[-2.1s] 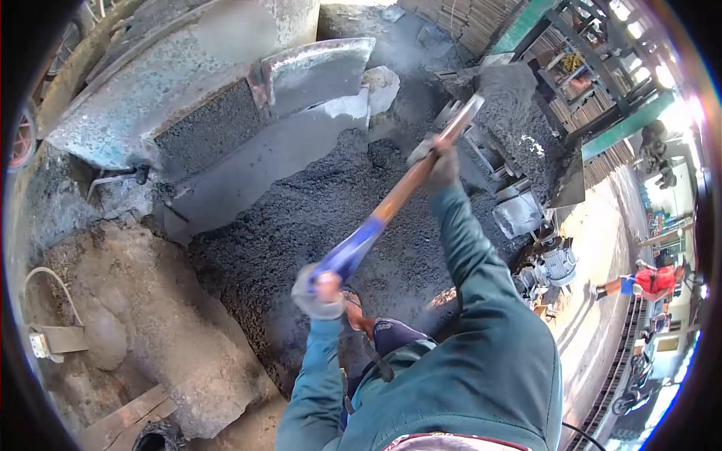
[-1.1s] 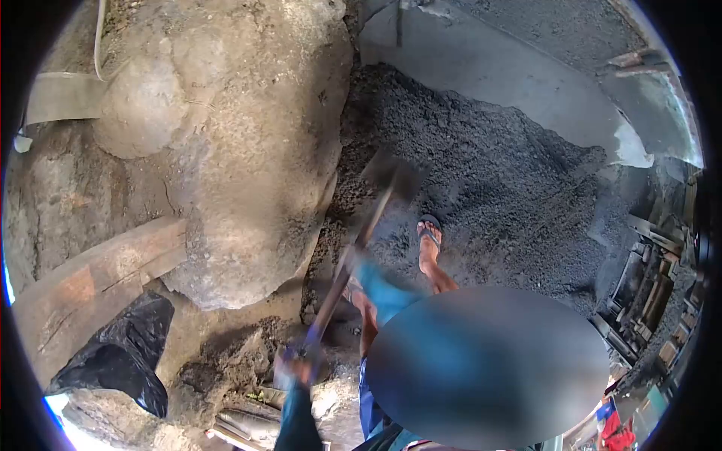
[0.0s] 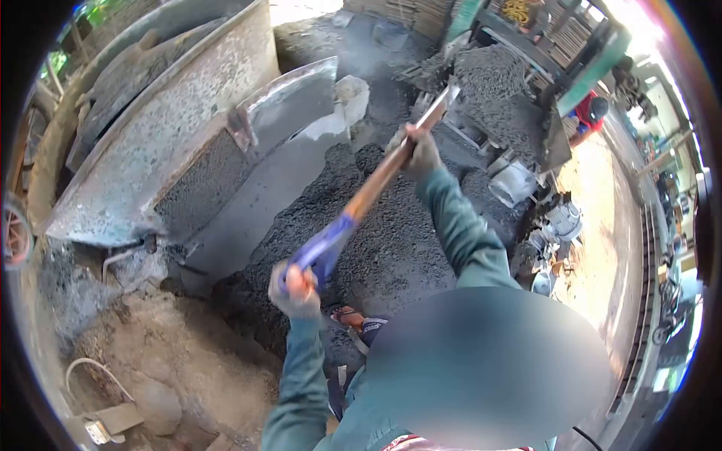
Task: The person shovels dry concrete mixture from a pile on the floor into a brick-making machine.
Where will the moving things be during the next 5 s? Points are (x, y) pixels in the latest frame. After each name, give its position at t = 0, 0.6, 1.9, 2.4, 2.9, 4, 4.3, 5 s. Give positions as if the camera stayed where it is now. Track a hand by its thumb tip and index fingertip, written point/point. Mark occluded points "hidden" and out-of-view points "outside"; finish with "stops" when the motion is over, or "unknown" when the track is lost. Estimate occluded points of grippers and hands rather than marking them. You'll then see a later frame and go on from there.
shovel with wooden shaft and blue D-handle: (397, 160) (331, 293) (342, 353) (386, 154) (477, 162) (476, 315) (448, 281) (454, 192)
left hand: (291, 268)/(303, 268) (298, 400)/(316, 399) (346, 446)/(359, 446) (255, 272)/(276, 282) (403, 285)/(400, 271) (452, 305)/(453, 315) (444, 258)/(439, 261) (454, 189)/(452, 191)
right hand: (409, 127)/(406, 131) (319, 269)/(321, 267) (336, 355)/(338, 355) (384, 131)/(385, 133) (485, 141)/(476, 135) (477, 309)/(466, 310) (549, 289)/(521, 287) (498, 264)/(498, 265)

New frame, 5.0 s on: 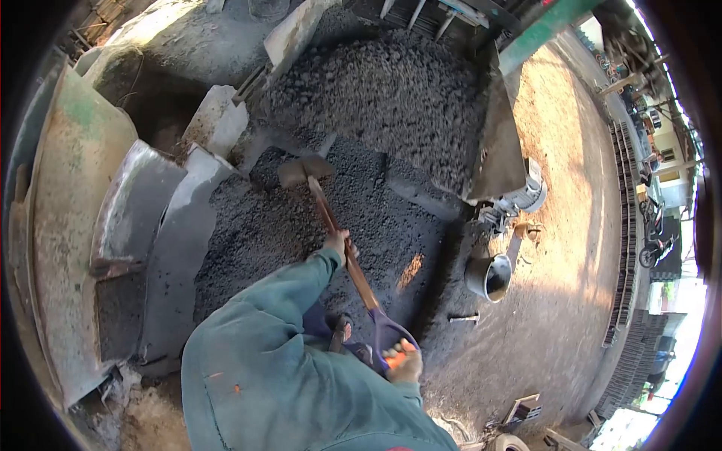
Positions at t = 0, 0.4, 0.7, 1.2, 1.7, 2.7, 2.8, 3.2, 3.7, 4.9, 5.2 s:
shovel with wooden shaft and blue D-handle: (342, 248) (334, 183) (342, 219) (298, 184) (354, 223) (377, 365) (372, 368) (384, 339) (368, 317) (341, 342) (333, 349)
left hand: (346, 233)/(344, 237) (345, 177)/(340, 178) (358, 232)/(354, 233) (320, 195)/(314, 197) (372, 230)/(370, 232) (384, 365)/(380, 371) (376, 380)/(373, 383) (387, 343)/(383, 345) (370, 310)/(373, 311) (348, 322)/(345, 322) (330, 316)/(328, 322)
right hand: (405, 341)/(404, 342) (358, 244)/(359, 240) (397, 301)/(398, 302) (348, 210)/(349, 213) (403, 268)/(403, 272) (371, 441)/(375, 441) outside (376, 407)/(380, 408) (370, 388)/(372, 386) (406, 431)/(415, 425) (391, 440)/(398, 436)

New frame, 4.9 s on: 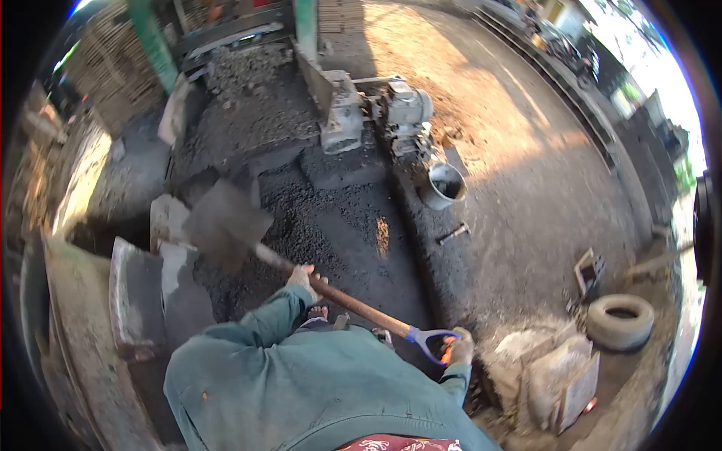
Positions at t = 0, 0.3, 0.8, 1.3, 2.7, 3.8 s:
shovel with wooden shaft and blue D-handle: (316, 285) (314, 296) (369, 322) (328, 272) (284, 180) (271, 114)
left hand: (310, 267)/(309, 269) (305, 280)/(307, 286) (384, 333)/(381, 335) (334, 274)/(332, 276) (285, 146)/(284, 154) (271, 93)/(269, 100)
right hand: (452, 339)/(455, 328) (432, 350)/(436, 342) (416, 387)/(421, 386) (370, 317)/(376, 315) (380, 318)/(408, 293) (347, 181)/(342, 184)

